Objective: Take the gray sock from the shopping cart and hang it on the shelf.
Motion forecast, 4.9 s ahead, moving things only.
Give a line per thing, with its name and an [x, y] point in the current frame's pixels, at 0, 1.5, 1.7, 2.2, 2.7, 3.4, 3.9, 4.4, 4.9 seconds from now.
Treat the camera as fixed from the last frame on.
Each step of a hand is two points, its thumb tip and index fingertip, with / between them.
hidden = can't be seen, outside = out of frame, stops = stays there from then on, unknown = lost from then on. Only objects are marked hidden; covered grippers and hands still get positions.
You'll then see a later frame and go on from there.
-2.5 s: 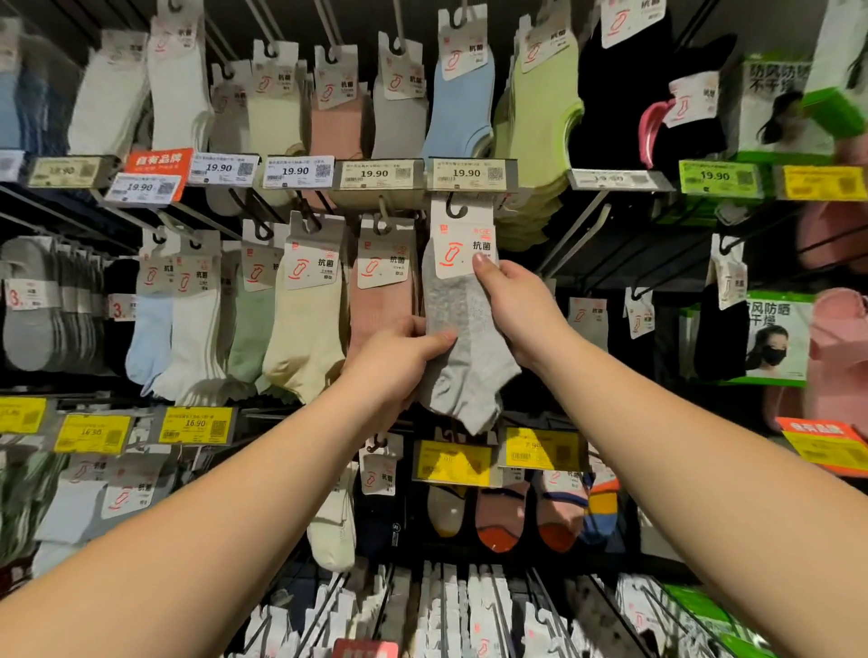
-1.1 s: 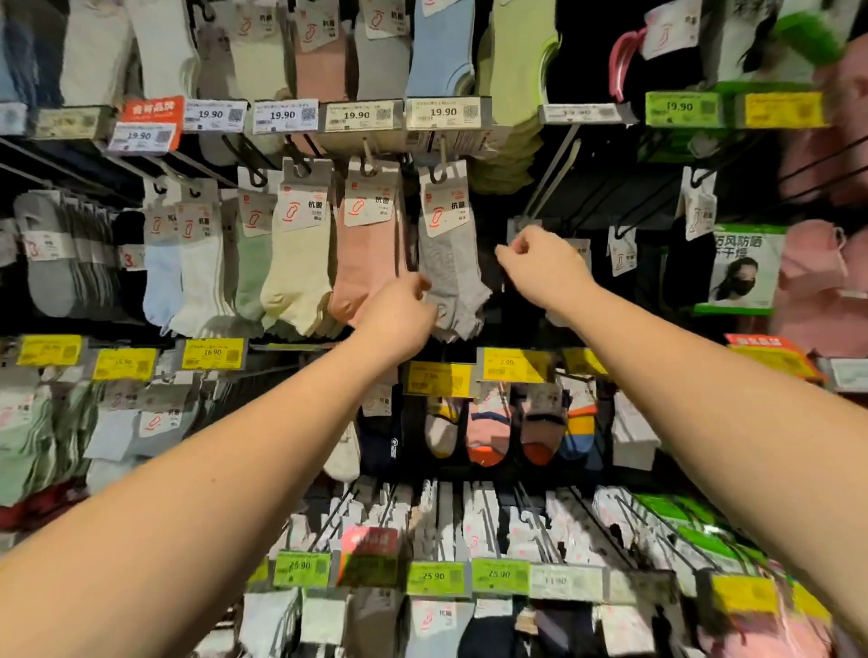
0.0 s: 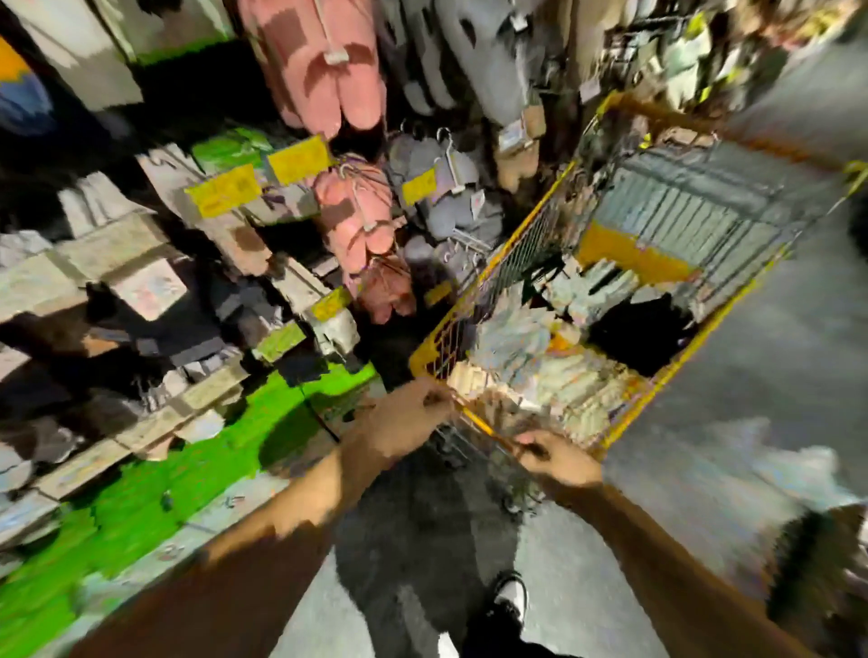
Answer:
bunch of gray socks: [513, 339] [511, 320] [511, 317] [541, 299] [568, 261] [245, 130] outside hidden hidden
left hand: [450, 400]/[451, 398] [513, 322]/[496, 343] [520, 321]/[508, 348] [542, 293]/[523, 314] [555, 244]/[540, 250] [208, 108]/[238, 106] unknown
right hand: [504, 457]/[507, 451] [527, 317]/[530, 343] [514, 307]/[518, 342] [543, 308]/[552, 320] [569, 259]/[556, 261] [175, 64]/[211, 109] unknown

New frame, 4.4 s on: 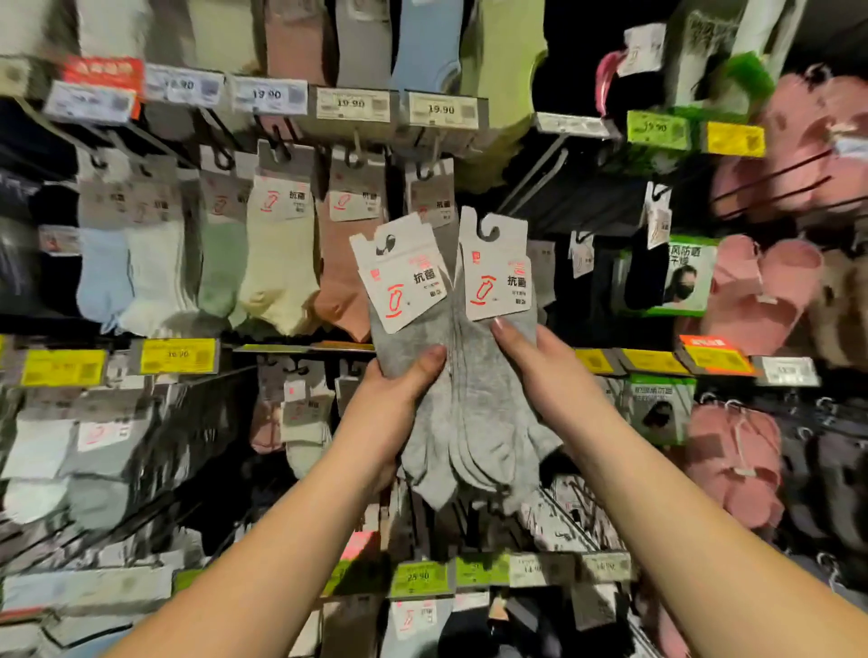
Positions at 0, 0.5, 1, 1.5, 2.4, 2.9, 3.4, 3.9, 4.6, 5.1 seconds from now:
bunch of gray socks: [454, 360] [354, 292] [357, 284] [358, 288] [374, 309] [385, 312] [337, 307] [353, 288] [357, 289] [375, 299]
gray ankle socks: hidden [475, 271] [445, 247] [433, 251] [439, 219] [439, 219] hidden hidden hidden hidden
gray ankle socks: hidden hidden hidden hidden hidden hidden [444, 277] [444, 242] [436, 250] [435, 216]
left hand: [446, 347]/[428, 330] [367, 260]/[351, 252] [359, 262]/[359, 253] [362, 268]/[358, 256] [372, 275]/[370, 278] [368, 272]/[364, 283] [311, 269]/[314, 282] [318, 244]/[327, 267] [326, 247]/[333, 269] [359, 253]/[351, 273]
right hand: [497, 323]/[484, 326] [482, 221]/[471, 237] [449, 201]/[441, 217] [440, 219]/[457, 238] [377, 270]/[403, 269] [396, 265]/[386, 267] [448, 240]/[435, 235] [449, 198]/[442, 203] [447, 210]/[473, 237] [371, 253]/[383, 261]

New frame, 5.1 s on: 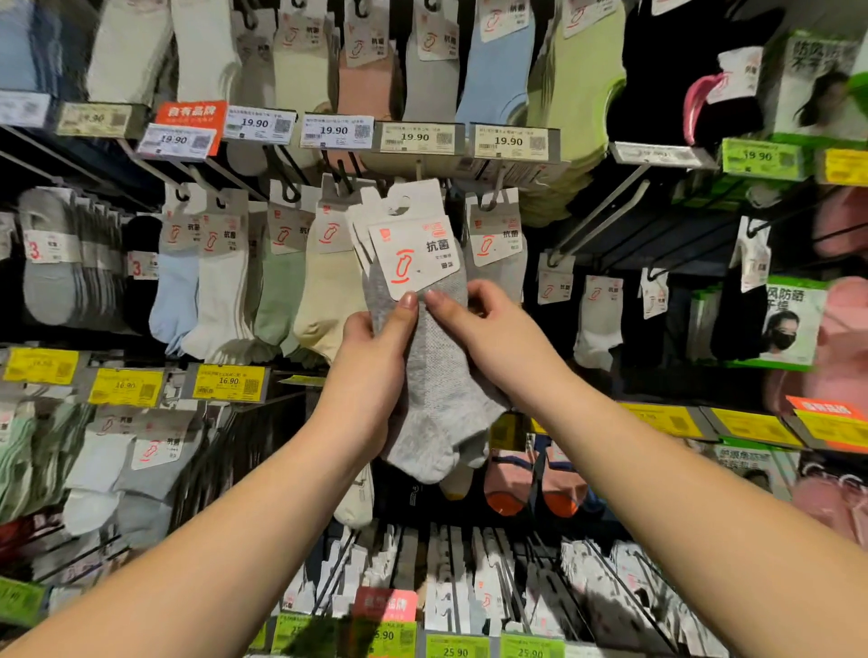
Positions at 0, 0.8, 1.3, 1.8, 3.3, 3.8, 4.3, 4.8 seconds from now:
bunch of gray socks: [427, 339] [431, 354] [383, 328] [392, 318] [467, 359] [396, 315] [419, 313] [425, 316]
gray ankle socks: hidden hidden [505, 307] [498, 285] [500, 213] hidden hidden hidden
gray ankle socks: hidden hidden hidden hidden hidden [517, 305] [508, 288] [502, 278]
left hand: [414, 290]/[404, 310] [412, 307]/[403, 316] [355, 281]/[352, 289] [359, 272]/[360, 275] [459, 311]/[448, 306] [376, 275]/[375, 284] [407, 278]/[408, 279] [413, 281]/[412, 279]
right hand: [427, 291]/[438, 298] [460, 317]/[441, 307] [520, 261]/[504, 260] [509, 240]/[502, 247] [487, 311]/[481, 312] [527, 253]/[509, 258] [521, 235]/[502, 239] [509, 230]/[494, 238]

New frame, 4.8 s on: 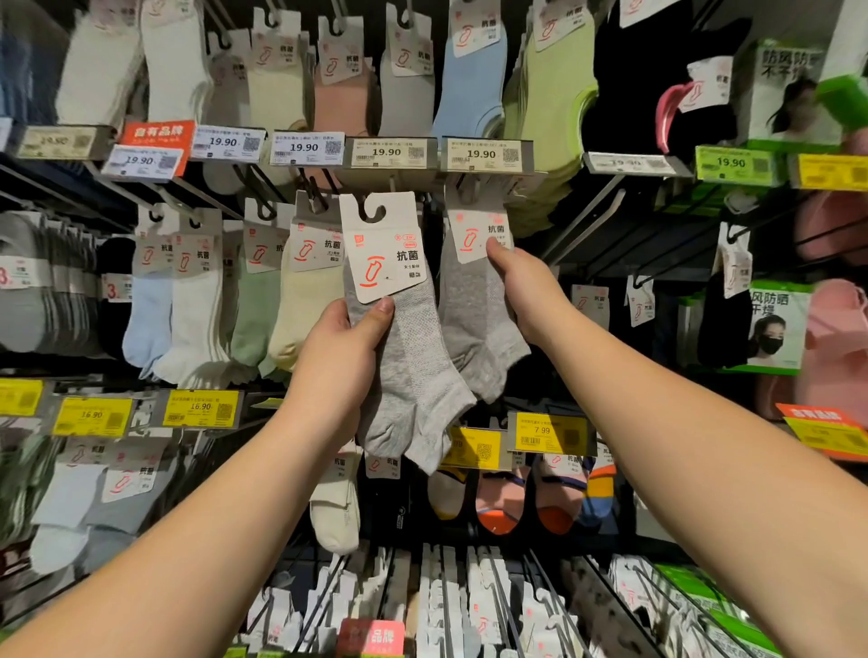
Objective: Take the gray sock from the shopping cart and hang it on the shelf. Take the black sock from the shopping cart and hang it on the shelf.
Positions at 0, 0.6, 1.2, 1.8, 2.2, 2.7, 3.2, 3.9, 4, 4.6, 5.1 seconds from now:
bunch of gray socks: [404, 332] [408, 337] [460, 336] [478, 300] [471, 305] [472, 320] stops
left hand: [386, 298]/[386, 296] [390, 305]/[391, 303] [461, 288]/[452, 284] [461, 273]/[461, 279] [453, 302]/[441, 300] [464, 319]/[441, 318] [571, 595]/[574, 589] outside outside outside unknown
right hand: [487, 243]/[473, 251] [491, 275]/[514, 287] [474, 270]/[467, 296] [495, 228]/[486, 257] [483, 252]/[498, 284] [476, 297]/[503, 311] [665, 652]/[655, 616] unknown

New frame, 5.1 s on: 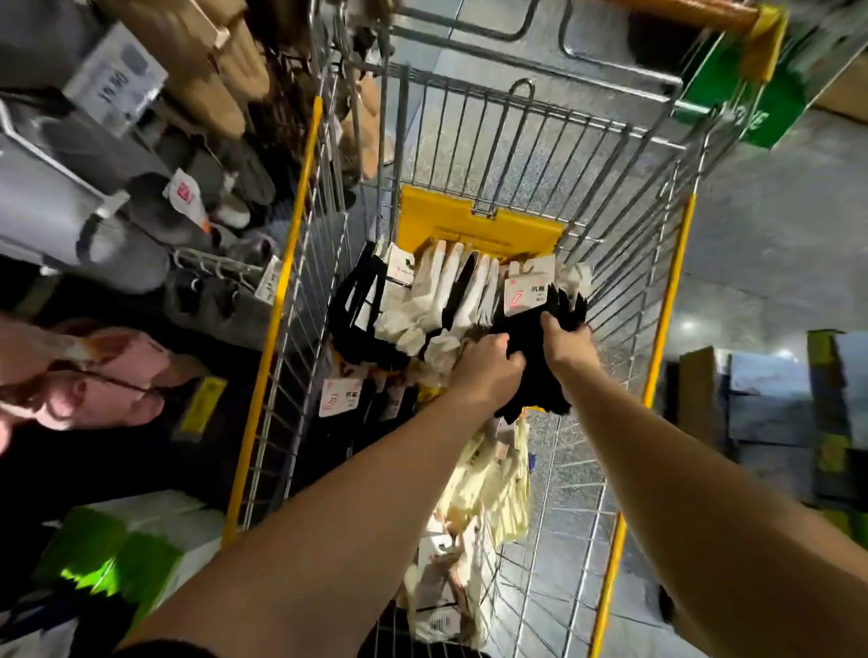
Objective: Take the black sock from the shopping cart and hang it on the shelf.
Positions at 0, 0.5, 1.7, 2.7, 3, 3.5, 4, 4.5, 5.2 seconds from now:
bunch of black socks: [533, 346] [524, 359] [461, 392] hidden hidden hidden hidden hidden hidden
left hand: [515, 353]/[504, 342] [500, 337]/[497, 331] [448, 377]/[488, 395] unknown
right hand: [549, 314]/[573, 329] [526, 307]/[534, 344] [480, 377]/[507, 317] unknown

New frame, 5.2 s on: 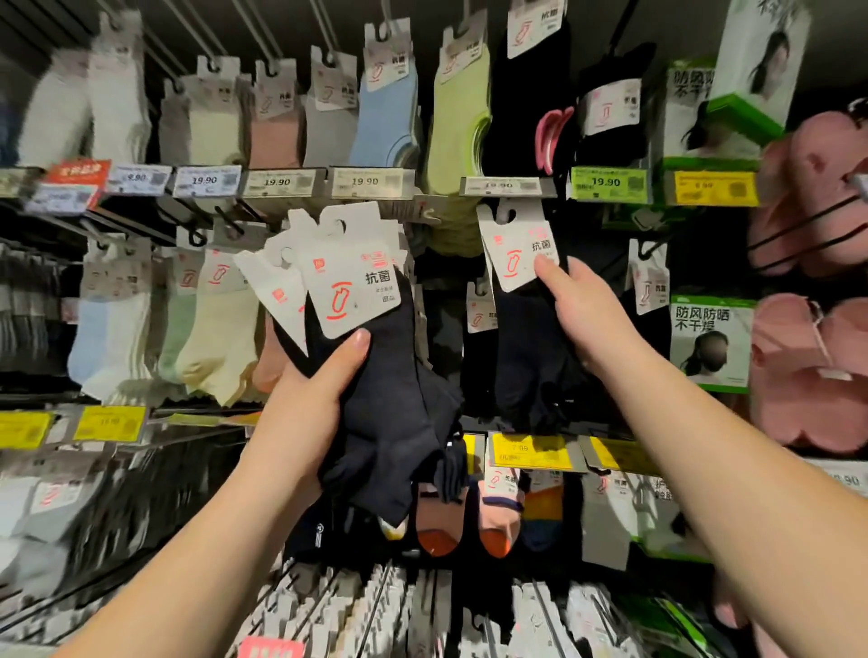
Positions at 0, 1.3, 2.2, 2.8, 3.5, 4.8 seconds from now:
bunch of black socks: [373, 373] [384, 364] [370, 357] [375, 357] stops
black ankle socks: [532, 326] [500, 309] [511, 309] [522, 319] [522, 325] [500, 319]
left hand: [361, 334]/[362, 308] [372, 326]/[375, 309] [360, 326]/[347, 298] [364, 326]/[371, 306] [372, 321]/[378, 309] [372, 324]/[379, 309]
right hand: [533, 250]/[524, 267] [511, 253]/[496, 260] [517, 238]/[518, 246] [527, 238]/[519, 251] [530, 256]/[519, 264] [506, 241]/[508, 255]

